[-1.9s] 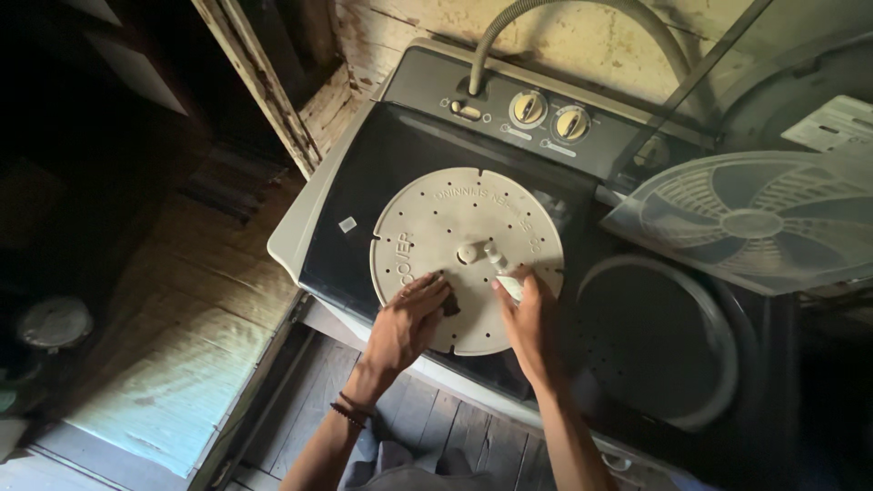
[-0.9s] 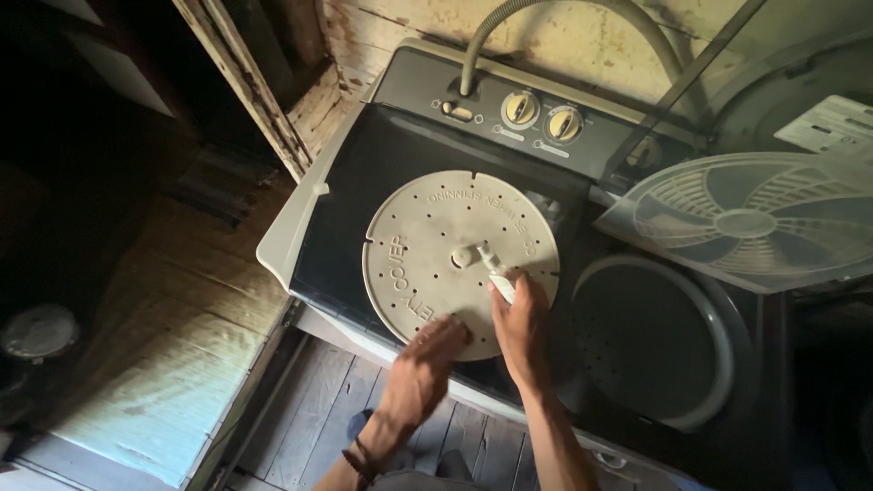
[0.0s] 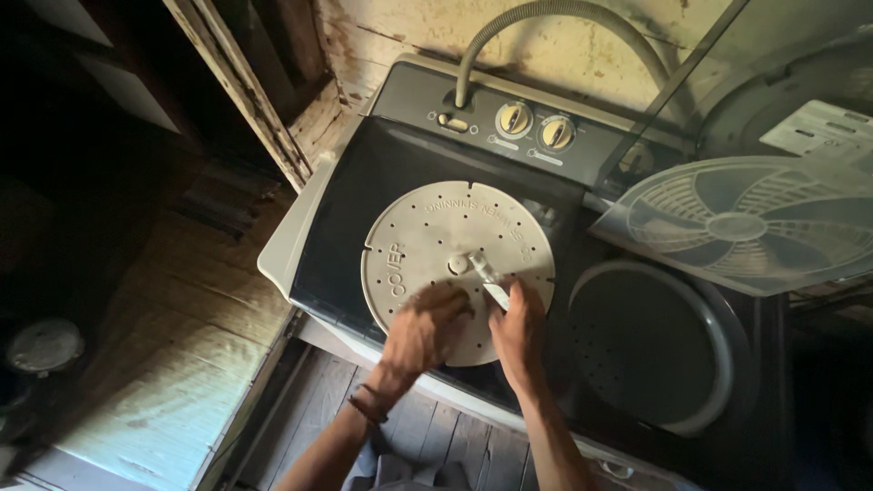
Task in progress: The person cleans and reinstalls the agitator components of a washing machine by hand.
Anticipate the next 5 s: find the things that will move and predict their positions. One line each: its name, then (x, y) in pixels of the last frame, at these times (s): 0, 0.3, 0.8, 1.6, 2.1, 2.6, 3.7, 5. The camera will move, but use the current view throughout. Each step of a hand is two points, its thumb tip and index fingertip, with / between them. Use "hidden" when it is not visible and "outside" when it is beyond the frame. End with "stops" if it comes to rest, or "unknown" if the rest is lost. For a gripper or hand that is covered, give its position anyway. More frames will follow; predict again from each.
dark green scouring pad: (454, 300) (442, 273) (440, 258) (428, 271) (432, 277) (442, 287) (427, 245) (443, 226)
left hand: (459, 321)/(463, 305) (436, 284)/(446, 269) (432, 270)/(446, 251) (420, 281)/(432, 266) (423, 296)/(434, 270) (437, 307)/(432, 272) (436, 259)/(419, 228) (461, 248)/(444, 210)

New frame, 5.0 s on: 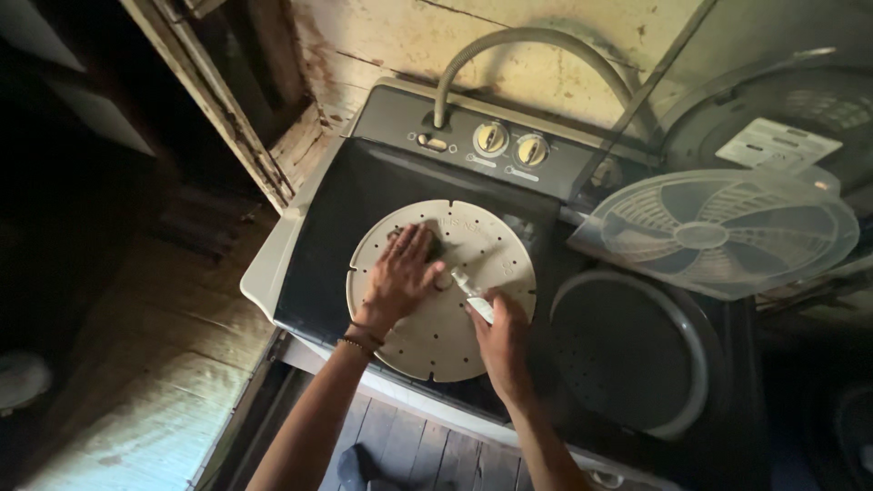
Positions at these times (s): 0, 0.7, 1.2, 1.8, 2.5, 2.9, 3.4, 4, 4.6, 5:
dark green scouring pad: (427, 243) (419, 284) (428, 311) (403, 276) (407, 290) (403, 270) (420, 296) (402, 277) (419, 282) (398, 277)
left hand: (445, 263)/(427, 226) (453, 336)/(429, 276) (455, 345)/(429, 298) (448, 306)/(416, 260) (424, 304)/(414, 291) (385, 259)/(390, 253) (419, 326)/(418, 322) (420, 308)/(408, 278) (462, 324)/(431, 284) (414, 307)/(397, 275)

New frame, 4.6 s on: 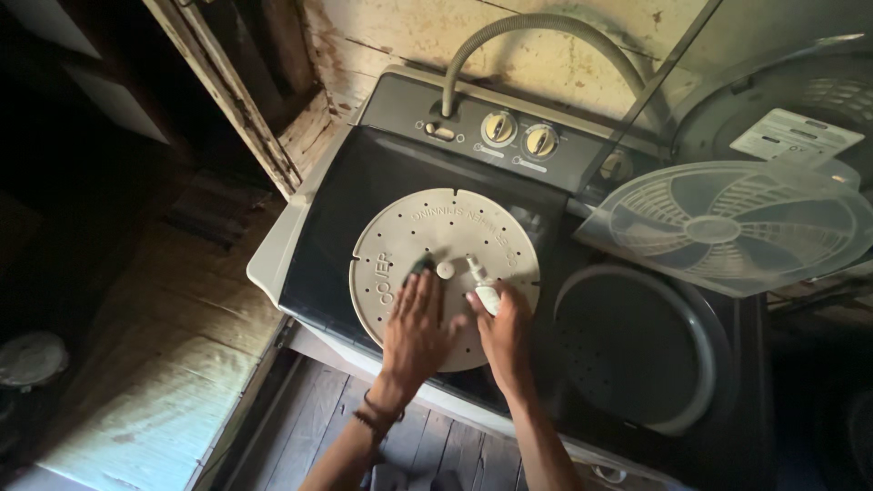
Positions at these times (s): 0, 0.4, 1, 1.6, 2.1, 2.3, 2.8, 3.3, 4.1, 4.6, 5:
small white spray bottle: (486, 291) (483, 292) (484, 292) (482, 292) (481, 293) (480, 293) (479, 293) (476, 309) (511, 303) stops
dark green scouring pad: (421, 273) (401, 268) (410, 254) (404, 244) (404, 226) (430, 208) (490, 223) (498, 227) (494, 264) stops
left hand: (464, 316)/(434, 276) (416, 298)/(400, 266) (416, 287)/(412, 253) (408, 271)/(404, 242) (401, 250)/(405, 225) (424, 230)/(425, 202) (478, 240)/(491, 218) (476, 237)/(497, 218) (525, 354)/(521, 337) outside outside
right hand: (471, 296)/(486, 292) (471, 297)/(486, 293) (472, 296)/(485, 291) (471, 299)/(488, 288) (470, 299)/(489, 289) (470, 301)/(489, 286) (468, 301)/(485, 286) (473, 314)/(483, 301) (483, 318)/(494, 306) (483, 309)/(495, 306) (482, 308)/(493, 303)

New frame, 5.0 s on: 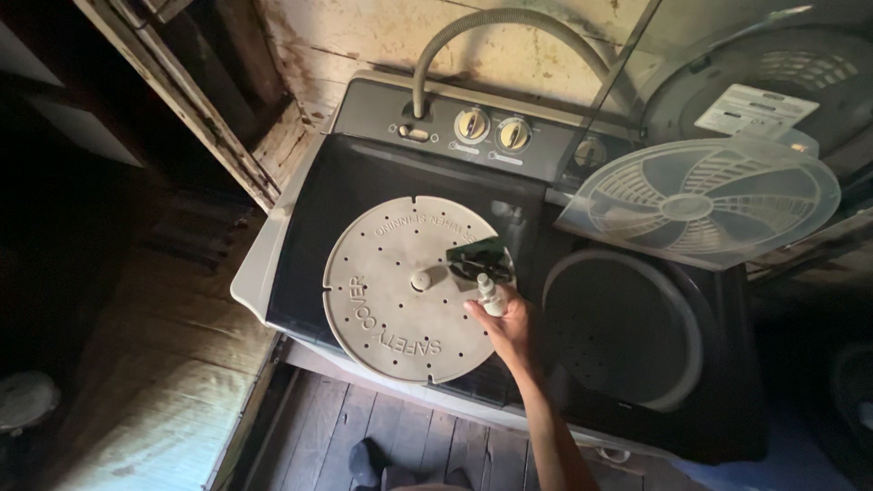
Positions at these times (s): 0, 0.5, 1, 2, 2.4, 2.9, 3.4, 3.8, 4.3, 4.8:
small white spray bottle: (491, 297) (490, 297) (525, 289) (392, 293) (396, 287) stops
dark green scouring pad: (477, 261) (477, 261) (477, 261) (452, 304) (447, 298) (440, 272) (446, 244) (459, 242) (484, 212) (429, 230)
left hand: (604, 485)/(604, 486) (591, 468)/(586, 465) (543, 398)/(536, 394) (412, 292)/(402, 290) (414, 297)/(403, 284) (414, 293)/(401, 278) stops
right hand: (470, 306)/(479, 300) (469, 306)/(479, 299) (489, 294)/(499, 291) (466, 327)/(454, 321) (462, 317)/(452, 306) (461, 285)/(443, 278) (461, 249)/(448, 250) (469, 255)/(458, 255) (487, 211)/(484, 211) (439, 232)/(434, 235)

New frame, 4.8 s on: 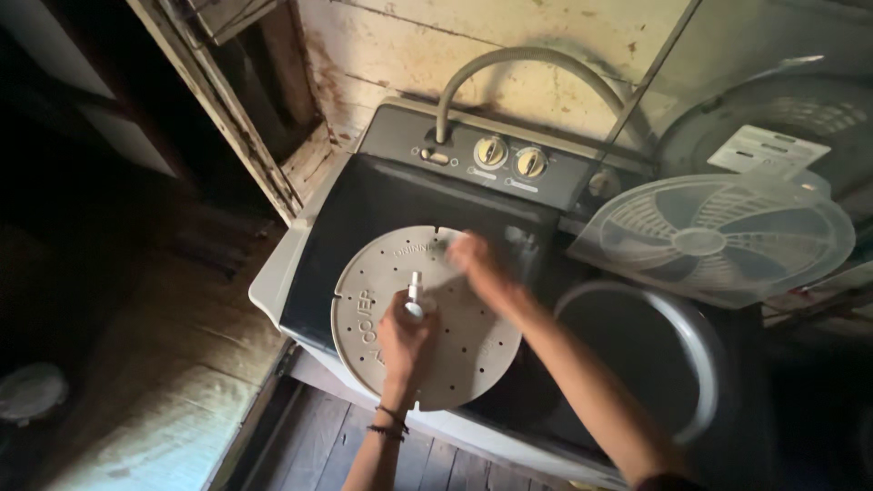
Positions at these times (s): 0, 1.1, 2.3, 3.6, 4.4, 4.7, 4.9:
round beige perforated safety cover: (427, 316) (430, 315) (425, 310) (424, 307) (442, 312) (444, 318) (446, 321)
dark green scouring pad: (445, 248) (449, 210) (488, 302) (498, 314) (491, 290) (501, 306) (476, 294)
left hand: (433, 306)/(418, 293) (433, 312)/(414, 296) (436, 306)/(414, 289) (426, 297)/(414, 296) (431, 300)/(431, 301) (439, 311)/(438, 302) (443, 316)/(438, 303)
right hand: (455, 250)/(450, 253) (459, 215)/(448, 207) (507, 310)/(492, 298) (511, 327)/(502, 314) (493, 299)/(494, 289) (508, 309)/(510, 333) (485, 320)/(479, 296)

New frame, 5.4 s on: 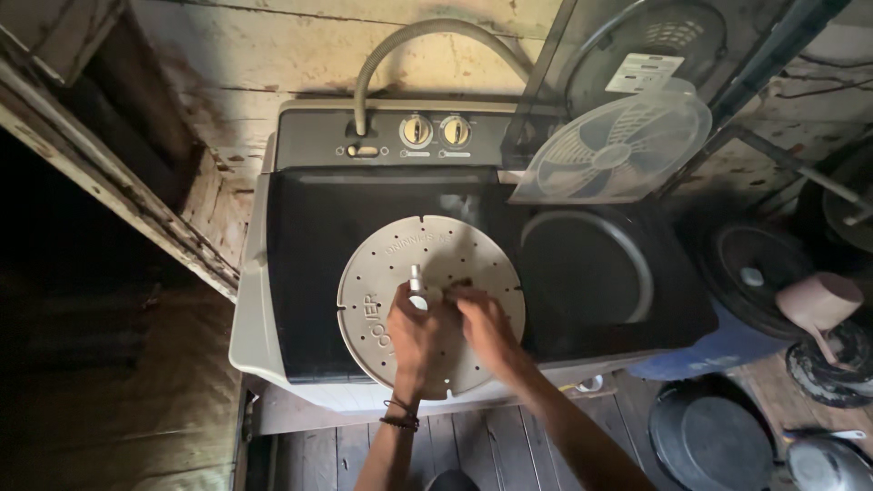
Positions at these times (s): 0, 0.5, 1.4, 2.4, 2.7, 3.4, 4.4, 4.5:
round beige perforated safety cover: (431, 304) (430, 304) (431, 304) (449, 288) stops
small white spray bottle: (417, 292) (419, 292) (414, 293) (388, 297) stops
dark green scouring pad: (457, 291) (459, 313) (465, 311) (475, 281) (461, 314) (473, 356) (483, 348) (509, 326)
left hand: (429, 301)/(418, 280) (435, 295)/(419, 282) (436, 290)/(418, 290) (401, 311)/(383, 282) stops
right hand: (470, 316)/(453, 301) (470, 320)/(464, 309) (473, 318)/(474, 323) (487, 302)/(474, 297) (471, 330)/(458, 319) (482, 369)/(471, 358) (505, 353)/(491, 343) (518, 336)/(505, 326)

